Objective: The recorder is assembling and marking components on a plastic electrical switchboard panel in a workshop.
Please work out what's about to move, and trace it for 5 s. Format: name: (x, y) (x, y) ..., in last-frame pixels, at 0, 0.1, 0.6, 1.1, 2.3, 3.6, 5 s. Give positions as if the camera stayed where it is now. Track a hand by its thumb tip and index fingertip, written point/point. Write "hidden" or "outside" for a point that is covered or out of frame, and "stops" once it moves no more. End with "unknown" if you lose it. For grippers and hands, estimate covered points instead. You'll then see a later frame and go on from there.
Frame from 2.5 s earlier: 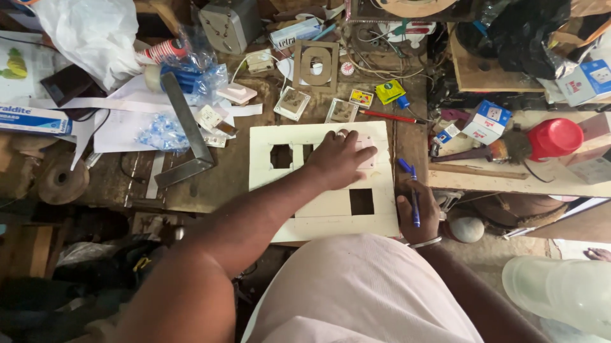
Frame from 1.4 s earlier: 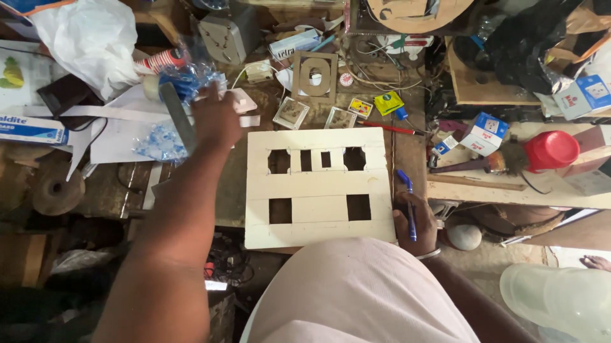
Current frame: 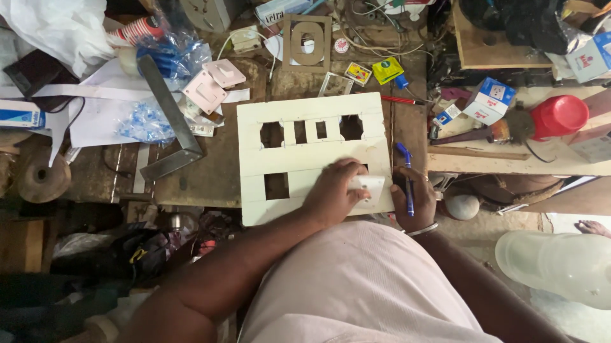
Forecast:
blue ballpoint pen: (409, 191) (408, 191) (405, 193) (407, 192) (407, 193) (406, 192) (430, 178)
white five-pin socket: (368, 188) (362, 183) (358, 178) (356, 167) stops
white five-pin socket: (335, 86) (335, 86) (335, 86) (335, 86) (273, 176) (278, 188) (269, 170)
cream switchboard panel with cutouts: (314, 158) (313, 158) (312, 158) (316, 160) (316, 160) (316, 160) (314, 144)
left hand: (368, 196)/(363, 179) (363, 190)/(360, 165) (360, 203)/(355, 165) (351, 111)/(347, 92) (275, 168)/(277, 150) (277, 214)/(278, 171) (344, 195)/(338, 144)
right hand: (393, 185)/(404, 170) (392, 185)/(402, 170) (389, 187)/(399, 171) (392, 187)/(399, 172) (391, 190)/(397, 174) (390, 189)/(397, 173) (426, 189)/(424, 170)

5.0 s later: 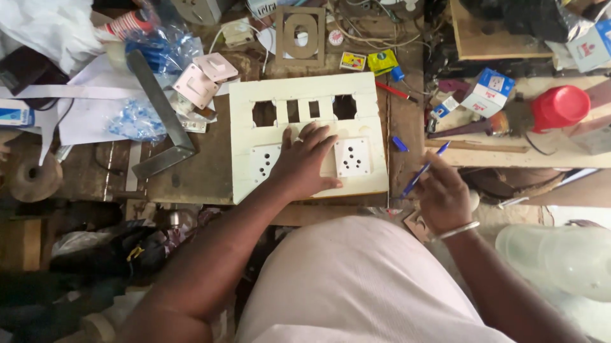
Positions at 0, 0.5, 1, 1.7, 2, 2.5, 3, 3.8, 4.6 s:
blue ballpoint pen: (425, 170) (408, 169) (399, 166) (395, 140) (401, 134) (363, 159) (346, 158) (358, 133) (345, 146)
right hand: (421, 181)/(419, 161) (409, 169)/(408, 163) (398, 165)/(399, 163) (393, 141)/(393, 141) (412, 140)/(426, 113) (353, 166)/(348, 159) (339, 165)/(338, 160) (348, 140)/(347, 134) (337, 151)/(335, 146)

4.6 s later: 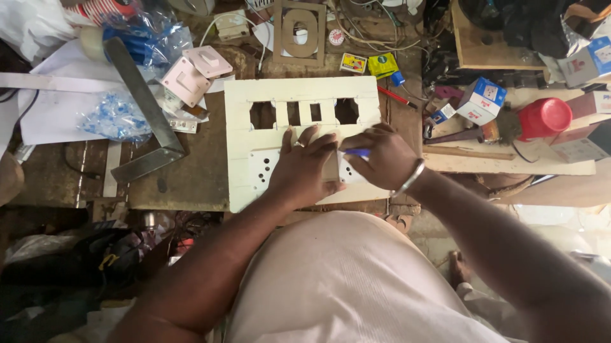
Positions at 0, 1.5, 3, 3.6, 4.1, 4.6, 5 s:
blue ballpoint pen: (356, 152) (408, 171) (373, 173) (302, 177) (278, 170) (305, 150) (291, 135)
left hand: (341, 189)/(335, 141) (342, 187)/(335, 140) (278, 195)/(264, 137) (252, 205)/(246, 150) stops
right hand: (348, 157)/(346, 151) (394, 175)/(392, 172) (362, 174)/(358, 170) (294, 186)/(291, 179) (274, 179)/(273, 178) (294, 169)/(289, 163) (282, 145)/(281, 140)

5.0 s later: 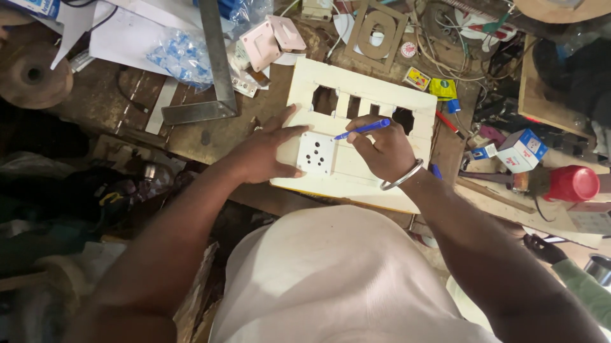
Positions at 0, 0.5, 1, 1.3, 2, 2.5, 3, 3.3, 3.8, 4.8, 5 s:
blue ballpoint pen: (363, 129) (341, 125) (335, 155) (320, 160) (340, 126) (325, 119) (322, 115) (330, 131) (313, 154) (346, 155) (336, 175)
right hand: (351, 135)/(351, 130) (336, 135)/(337, 134) (327, 162)/(324, 153) (313, 168)/(310, 162) (325, 140)/(323, 138) (314, 130)/(314, 128) (310, 129)/(312, 126) (319, 145)/(316, 138) (308, 165)/(305, 162) (338, 165)/(336, 159) (336, 175)/(337, 174)

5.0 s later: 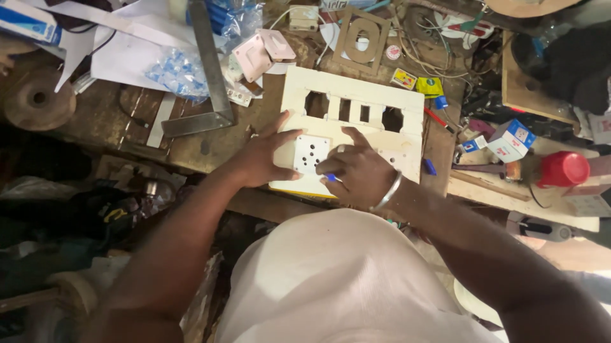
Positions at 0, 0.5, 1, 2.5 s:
blue ballpoint pen: (329, 177) (449, 174) (435, 195) (384, 198)
blue pen cap: (430, 167) (430, 167) (430, 167) (341, 181)
left hand: (294, 181)/(301, 132) (296, 180)/(298, 118) (332, 167)/(326, 138) (334, 171)/(337, 174)
right hand: (328, 177)/(330, 177) (444, 169)/(447, 157) (433, 178)/(436, 168) (370, 203)/(361, 190)

